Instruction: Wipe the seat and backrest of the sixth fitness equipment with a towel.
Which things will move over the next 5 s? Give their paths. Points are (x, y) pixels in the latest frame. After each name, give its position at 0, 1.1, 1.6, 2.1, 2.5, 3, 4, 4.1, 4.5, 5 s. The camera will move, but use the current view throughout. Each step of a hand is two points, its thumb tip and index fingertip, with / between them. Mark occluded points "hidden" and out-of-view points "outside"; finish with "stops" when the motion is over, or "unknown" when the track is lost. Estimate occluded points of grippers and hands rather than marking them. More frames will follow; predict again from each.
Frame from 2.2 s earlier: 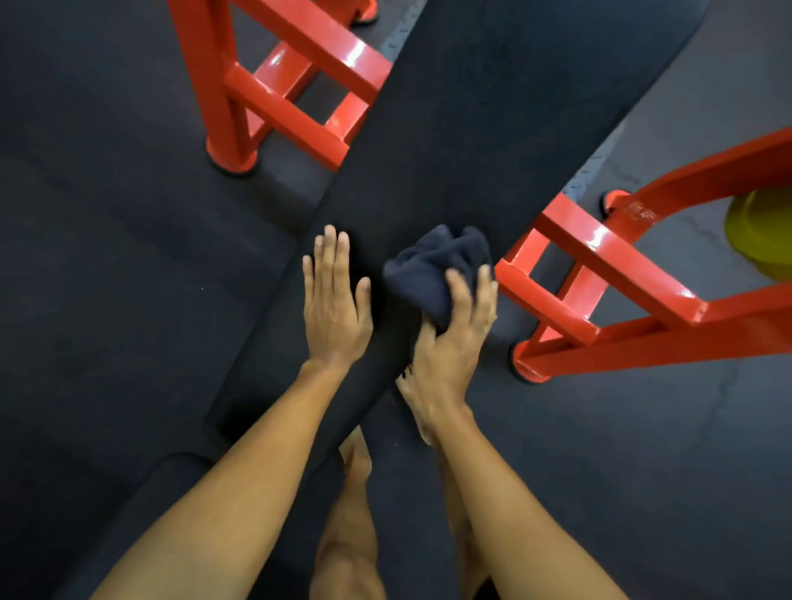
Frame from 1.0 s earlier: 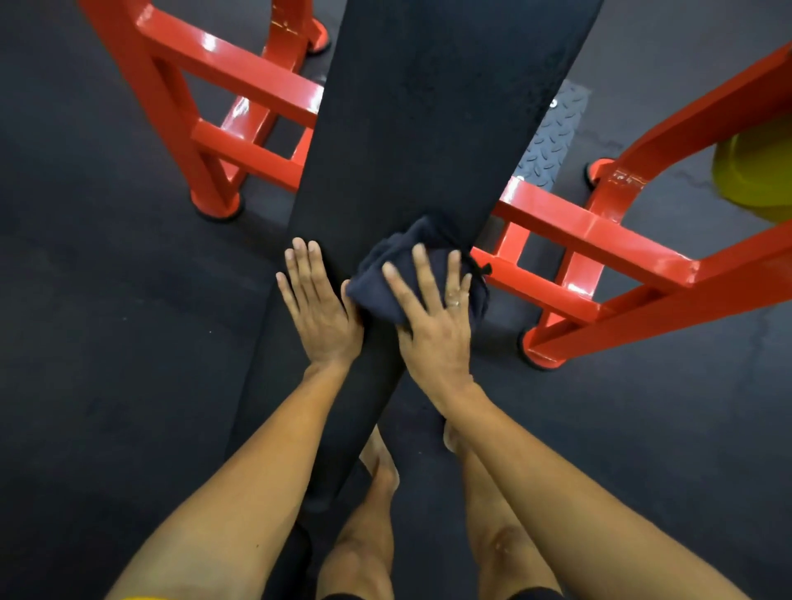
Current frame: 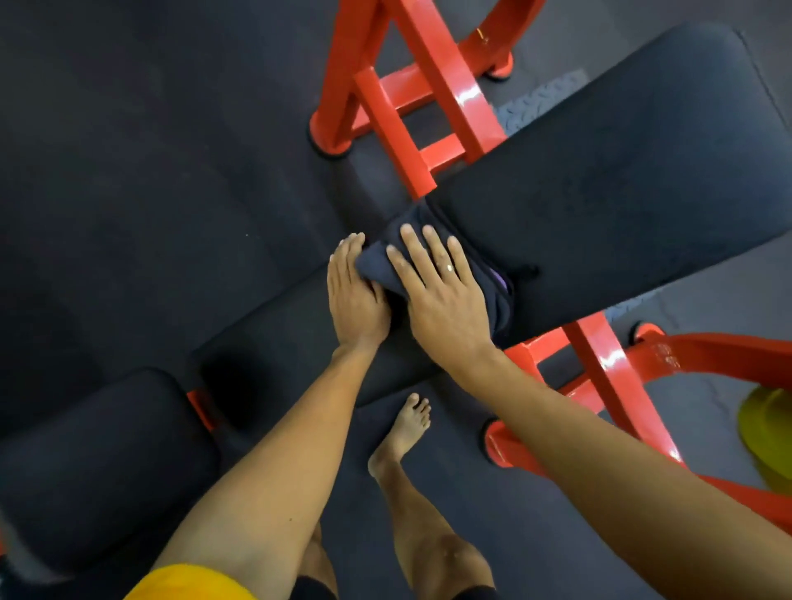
dark navy towel: (436, 266) (411, 245) (443, 242) (506, 271) (540, 285) (605, 289) (631, 252) (642, 252) (605, 242) (571, 187)
left hand: (370, 267)/(353, 239) (373, 266)/(352, 241) (368, 270)/(353, 238) (419, 232)/(407, 197) (471, 211)/(453, 170) (573, 177)/(548, 127) (547, 179)/(523, 135) (516, 190)/(484, 155) (493, 191)/(462, 163) (484, 199)/(456, 170)
right hand: (422, 287)/(406, 243) (348, 235)/(371, 221) (419, 262)/(408, 211) (486, 282)/(487, 226) (517, 293)/(545, 239) (577, 284)/(665, 274) (591, 263)/(630, 202) (622, 261)/(653, 192) (573, 251)/(580, 189) (533, 201)/(535, 139)

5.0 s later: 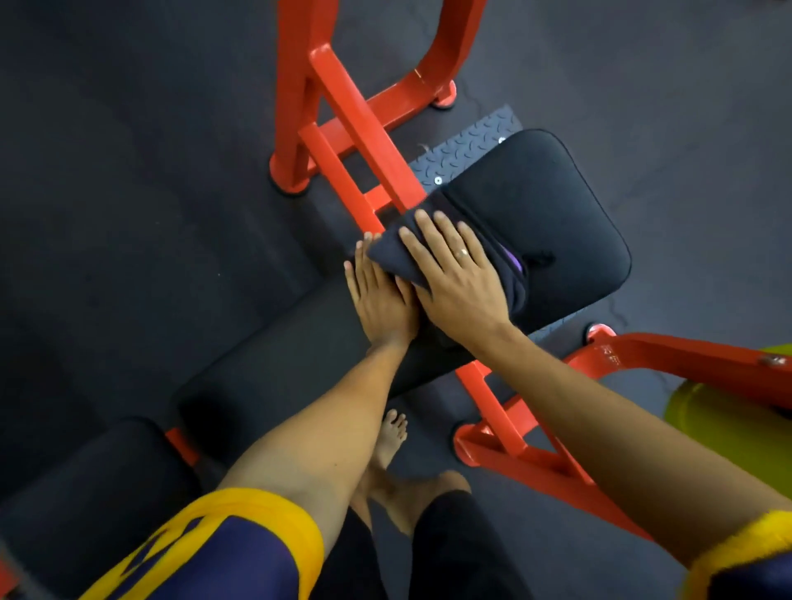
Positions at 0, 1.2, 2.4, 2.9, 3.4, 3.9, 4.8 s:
dark navy towel: (450, 262) (509, 181) (530, 172) (568, 197) (581, 219) (597, 246) (557, 283)
left hand: (392, 267)/(369, 243) (391, 254)/(369, 231) (465, 183)/(457, 174) (461, 185)/(460, 168) (484, 201)/(479, 159) (541, 202)/(575, 149) (529, 216)/(549, 164)
right hand: (424, 273)/(418, 226) (453, 183)/(463, 160) (481, 144)/(497, 130) (547, 167)/(584, 128) (570, 191)/(612, 158) (606, 224)/(650, 213) (547, 270)/(608, 294)

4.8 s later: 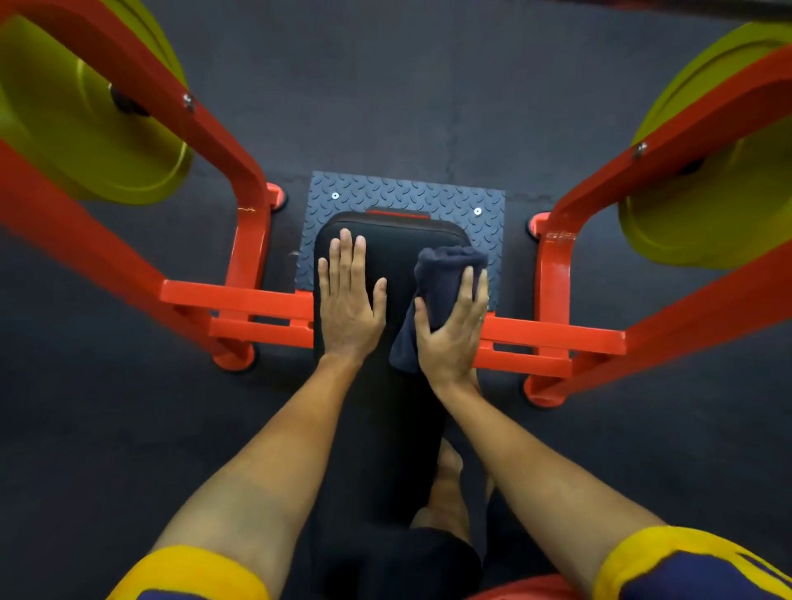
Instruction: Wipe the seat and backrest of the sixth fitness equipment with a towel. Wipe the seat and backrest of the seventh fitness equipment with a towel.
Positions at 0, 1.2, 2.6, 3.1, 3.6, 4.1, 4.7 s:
dark navy towel: (436, 297) (427, 351) outside outside hidden hidden hidden
left hand: (376, 277)/(352, 239) (395, 394)/(386, 380) outside unknown
right hand: (421, 296)/(471, 270) (413, 368)/(390, 334) outside unknown

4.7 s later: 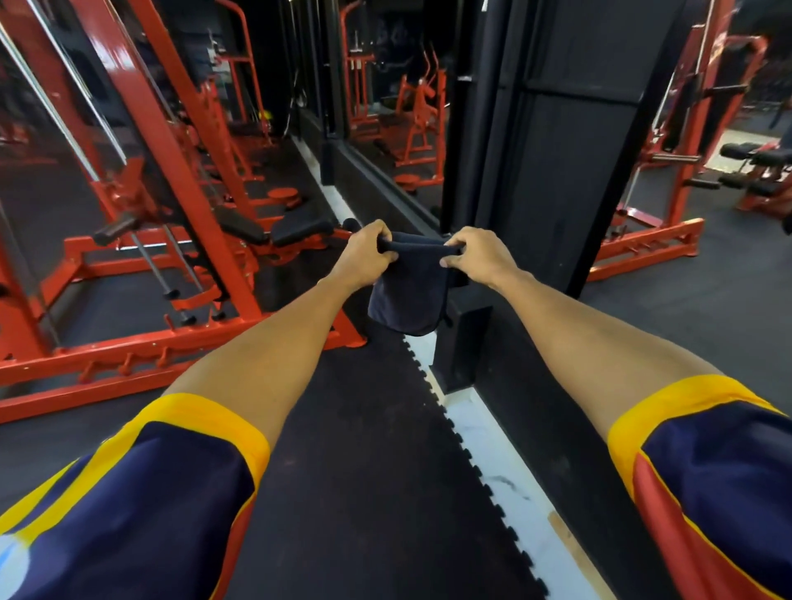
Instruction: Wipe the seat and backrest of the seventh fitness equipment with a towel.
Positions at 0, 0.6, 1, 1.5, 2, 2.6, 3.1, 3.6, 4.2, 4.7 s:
dark navy towel: (411, 285) (414, 239) (390, 216) (380, 209) (376, 204) (373, 202) (374, 221) (368, 231) (364, 234) (368, 237)
left hand: (391, 256)/(385, 246) (399, 223)/(393, 212) (376, 201)/(371, 198) (372, 194)/(370, 196) (370, 191)/(368, 194) (366, 192)/(367, 199) (362, 217)/(365, 216) (357, 233)/(353, 236) stops
right hand: (439, 263)/(444, 253) (431, 223)/(427, 215) (400, 200)/(403, 198) (388, 189)/(392, 192) (379, 196)/(387, 195) (366, 191)/(373, 197) (371, 218)/(376, 218) (362, 227)/(369, 225) (357, 233)/(358, 231) (364, 233)/(367, 234)

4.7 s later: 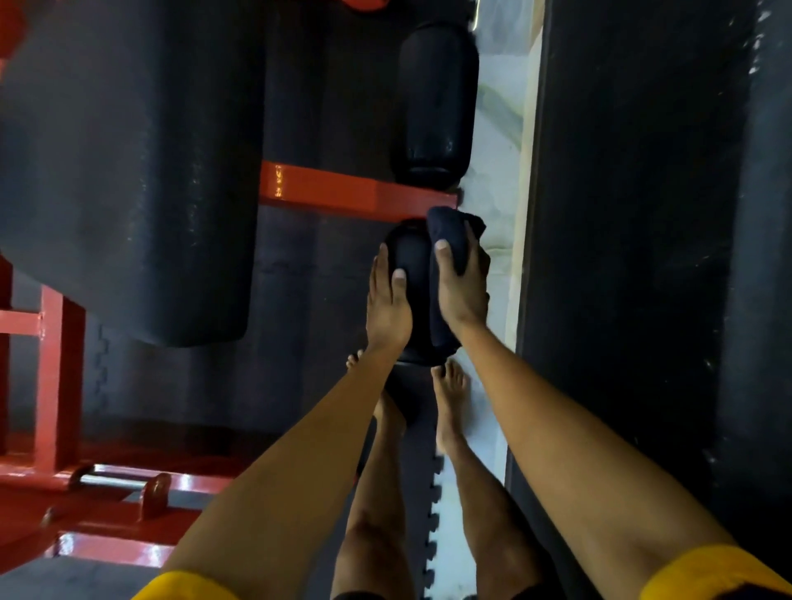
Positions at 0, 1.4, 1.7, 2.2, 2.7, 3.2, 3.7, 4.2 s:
dark navy towel: (454, 270) (432, 331) (444, 271) (447, 271) (446, 282) (431, 319) (438, 341) (423, 287)
left hand: (395, 270)/(380, 246) (399, 271)/(380, 274) (396, 292)/(379, 270) (398, 285)/(377, 265) (395, 283)/(376, 274) (378, 276)/(390, 291) (369, 268)/(379, 283) (382, 291)/(380, 282)
right hand: (443, 244)/(467, 223) (408, 339)/(431, 307) (423, 256)/(445, 229) (430, 239)/(450, 218) (423, 253)/(450, 226) (408, 308)/(432, 277) (410, 335)/(437, 299) (391, 291)/(403, 254)

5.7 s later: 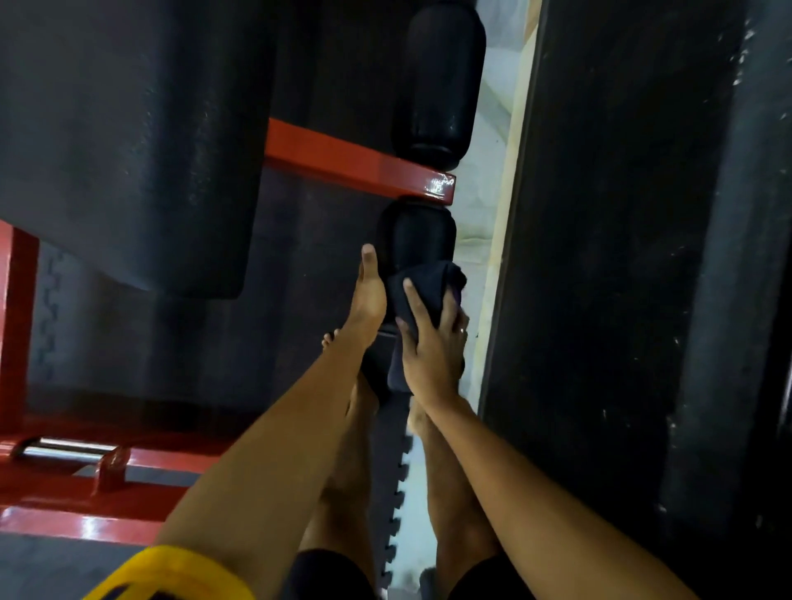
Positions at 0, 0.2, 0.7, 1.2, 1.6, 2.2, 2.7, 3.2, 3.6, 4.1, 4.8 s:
dark navy towel: (424, 315) (431, 239) (432, 253) (429, 297) (426, 309) (426, 309) (446, 248) (466, 158) (460, 85) (476, 32) (457, 55)
left hand: (370, 246)/(383, 261) (381, 263)/(378, 258) (364, 250)/(376, 270) (354, 239)/(384, 254) (345, 236)/(375, 250) (358, 248)/(382, 256) (364, 176)/(386, 195) (409, 74)/(417, 108) (403, 44)/(394, 64) (405, 52)/(404, 80) (405, 57)/(412, 88)
right hand: (404, 319)/(413, 281) (405, 227)/(416, 195) (411, 253)/(418, 221) (408, 298)/(402, 262) (399, 329)/(405, 289) (403, 332)/(408, 286) (429, 255)/(446, 202) (449, 154)/(476, 107) (436, 94)/(470, 47) outside (443, 46)/(470, 19)

